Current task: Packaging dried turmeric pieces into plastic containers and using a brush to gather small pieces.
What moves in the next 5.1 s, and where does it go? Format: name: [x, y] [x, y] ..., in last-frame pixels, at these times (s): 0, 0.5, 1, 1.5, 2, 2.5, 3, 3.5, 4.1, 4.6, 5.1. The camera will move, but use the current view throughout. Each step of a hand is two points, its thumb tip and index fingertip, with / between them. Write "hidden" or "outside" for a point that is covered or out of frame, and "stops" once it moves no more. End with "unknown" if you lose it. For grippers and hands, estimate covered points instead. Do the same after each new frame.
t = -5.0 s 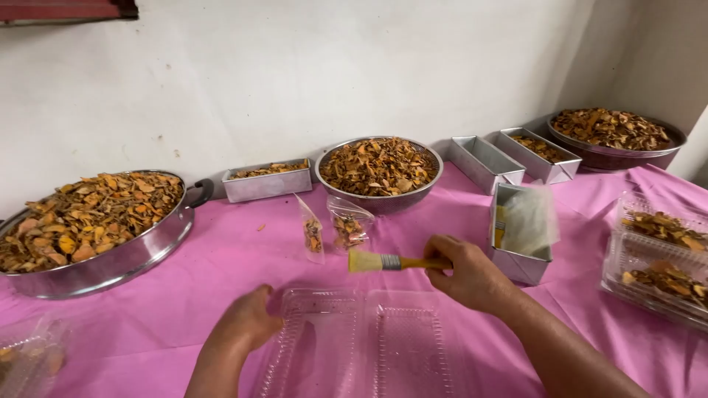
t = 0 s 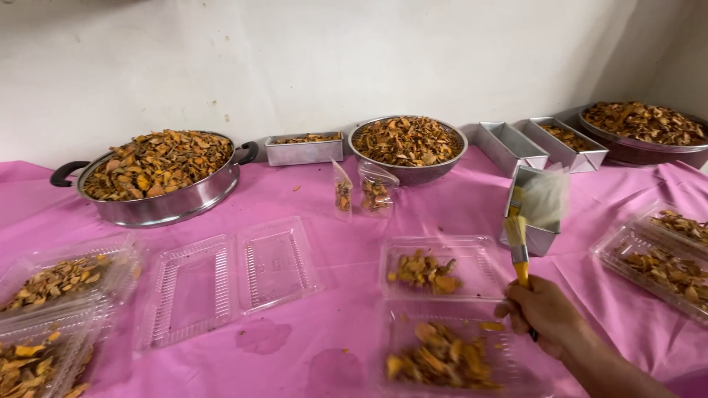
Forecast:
yellow-handled paintbrush: [521, 269] [485, 306] [489, 323] [421, 307] [407, 292] [390, 282] [385, 262] [423, 278] [395, 260] [438, 285] [426, 280]
clear clamshell container with turmeric pieces: hidden [406, 292] [441, 313] [443, 314] [442, 312] [439, 311] [438, 308] [450, 310] stops
right hand: [509, 290]/[507, 298] [495, 322]/[474, 293] [507, 348]/[485, 310] [461, 292]/[429, 304] [440, 272]/[410, 284] [413, 266]/[406, 278] [414, 253]/[410, 264] [454, 258]/[447, 266] [417, 258]/[413, 267] [467, 266]/[468, 276] [459, 262]/[458, 280]

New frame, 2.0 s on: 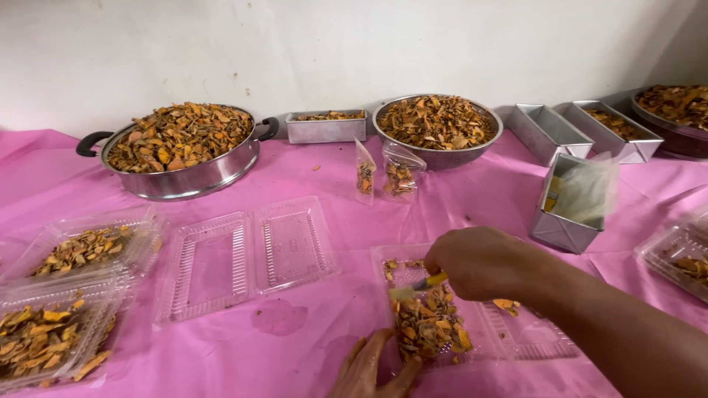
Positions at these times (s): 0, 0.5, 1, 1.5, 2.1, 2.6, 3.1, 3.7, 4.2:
yellow-handled paintbrush: [431, 282] [414, 270] [409, 249] [450, 269] [420, 247] [466, 277] [453, 271] [457, 261] [468, 296]
left hand: [418, 360]/[398, 332] [419, 359]/[398, 333] [424, 360]/[398, 331] [418, 359]/[398, 329] [420, 364]/[397, 335] [425, 380]/[406, 344] [422, 384]/[419, 349] [426, 390]/[418, 348] [419, 382]/[413, 345]
right hand: [470, 263]/[434, 273] [440, 255]/[431, 267] [441, 241]/[435, 252] [486, 250]/[478, 258] [444, 247]/[439, 256] [500, 259]/[501, 270] [491, 254]/[489, 273] [482, 253]/[485, 266] [502, 282]/[497, 306]

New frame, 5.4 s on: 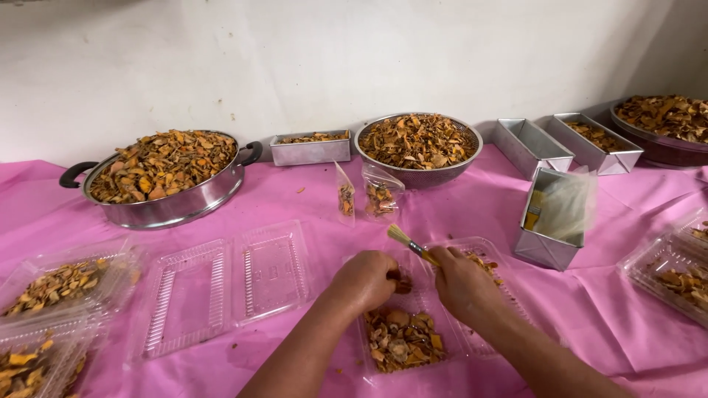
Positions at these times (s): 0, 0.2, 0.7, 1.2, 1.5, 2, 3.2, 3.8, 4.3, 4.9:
yellow-handled paintbrush: [425, 254] [423, 233] [431, 255] [432, 225] [451, 232] [457, 241] [457, 230] [429, 250] [454, 227] [461, 225]
narrow dried turmeric slice: hidden hidden [383, 290] [383, 305] [380, 298] [380, 268] [385, 274] stops
left hand: [393, 288]/[396, 286] [399, 295]/[399, 292] [383, 294]/[395, 278] [376, 309]/[400, 277] [382, 302]/[394, 274] [374, 273]/[380, 251] [385, 326]/[382, 332] [378, 285]/[385, 286] [377, 251]/[375, 251] [407, 303]/[403, 303]
right hand: [436, 273]/[428, 260] [439, 250]/[427, 233] [444, 262]/[419, 242] [491, 256]/[428, 221] [459, 246]/[439, 235] [445, 246]/[439, 245] [450, 224]/[443, 235] [422, 249]/[418, 255] [451, 226]/[441, 229] [457, 217]/[447, 223]

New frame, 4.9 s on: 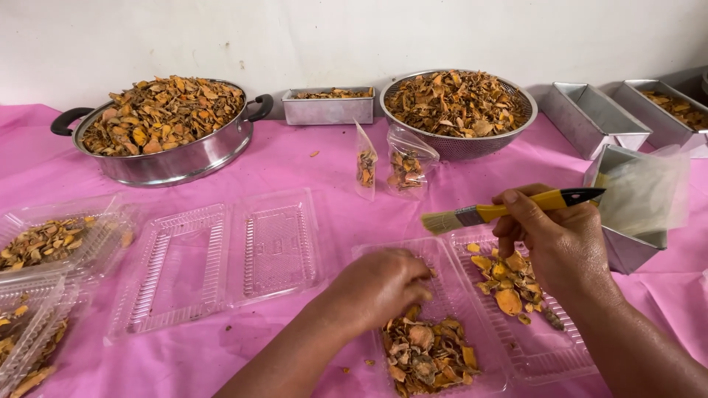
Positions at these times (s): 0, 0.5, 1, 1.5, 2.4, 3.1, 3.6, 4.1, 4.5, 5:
yellow-handled paintbrush: [511, 209] [510, 210] [500, 229] [519, 206] [515, 213] [537, 197] [529, 196] [519, 205] [521, 203] [514, 208]
round dried turmeric slice: hidden [418, 332] [404, 257] [423, 268] [428, 268] [424, 236] [404, 255] [412, 272] hidden hidden
left hand: [430, 297]/[424, 295] [403, 326]/[417, 342] [398, 241]/[400, 220] [402, 251]/[410, 234] [408, 285]/[429, 272] [409, 239]/[414, 217] [404, 256]/[415, 248] [406, 325]/[406, 335] [408, 282]/[417, 285] [395, 255]/[403, 249]
right hand: [508, 198]/[492, 205] [507, 199]/[491, 205] [503, 227]/[487, 226] [516, 195]/[501, 201] [509, 203]/[495, 207] [536, 186]/[523, 194] [533, 177]/[517, 191] [519, 189]/[504, 198] [522, 191]/[506, 198] [512, 195]/[498, 204]

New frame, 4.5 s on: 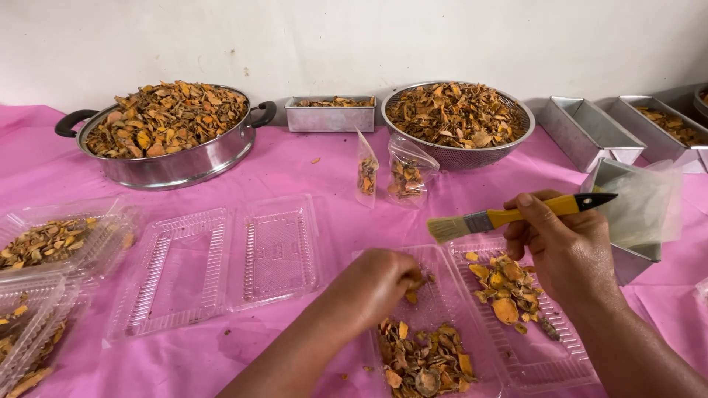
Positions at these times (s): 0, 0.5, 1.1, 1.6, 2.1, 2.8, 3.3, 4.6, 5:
yellow-handled paintbrush: [520, 213] [514, 218] [513, 220] [523, 218] [513, 223] [517, 217] [516, 221] [523, 221] [505, 233]
small dried turmeric piece: hidden hidden hidden [412, 292] [412, 259] [399, 269] hidden hidden hidden
left hand: [408, 289]/[417, 292] [396, 261]/[404, 256] [378, 332]/[396, 348] [406, 296]/[422, 282] [407, 267]/[416, 247] [388, 269]/[411, 250] [443, 365]/[452, 352] [400, 244]/[403, 223] [404, 242]/[404, 224]
right hand: [522, 201]/[506, 208] [511, 205]/[497, 213] [509, 207]/[498, 215] [532, 206]/[514, 213] [518, 216]/[500, 226] [516, 204]/[506, 214] [513, 206]/[505, 216] [528, 213]/[511, 218] [509, 218]/[494, 229]

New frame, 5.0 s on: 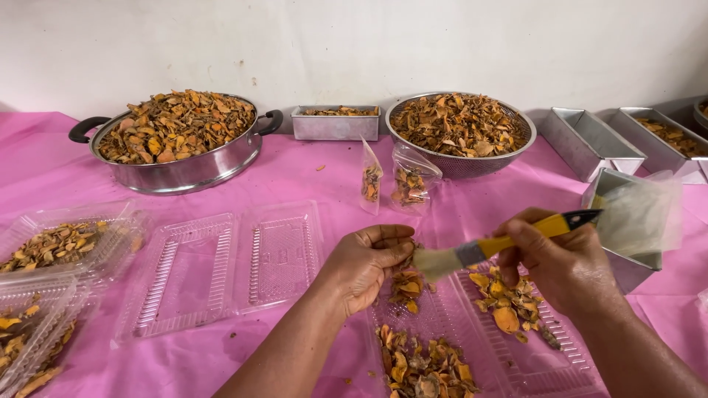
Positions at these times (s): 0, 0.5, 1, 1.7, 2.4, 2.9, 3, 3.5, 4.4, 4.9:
yellow-handled paintbrush: [509, 241] [516, 229] [518, 224] [524, 227] [514, 235] [527, 225] [526, 227] [522, 226] [530, 224] [527, 236]
brown dried turmeric piece: [407, 259] [415, 276] hidden hidden hidden hidden hidden hidden hidden hidden
small dried turmeric piece: hidden hidden hidden [429, 282] [419, 257] hidden hidden hidden hidden hidden
curled dried turmeric piece: hidden hidden hidden hidden hidden hidden hidden hidden [433, 338] [419, 266]
left hand: [409, 249]/[409, 232] [389, 286]/[427, 266] [443, 374]/[449, 370] [431, 293]/[431, 277] [416, 268]/[418, 248] [435, 328]/[445, 315] [431, 381]/[450, 355] [415, 364]/[452, 371] [431, 346]/[441, 338] [416, 275]/[418, 269]
right hand: [512, 226]/[497, 237] [517, 216]/[506, 224] [518, 212]/[508, 220] [529, 214]/[514, 223] [515, 221]/[505, 234] [527, 210]/[518, 221] [524, 211]/[514, 223] [521, 212]/[512, 224] [533, 208]/[521, 218] [526, 224]/[515, 232]

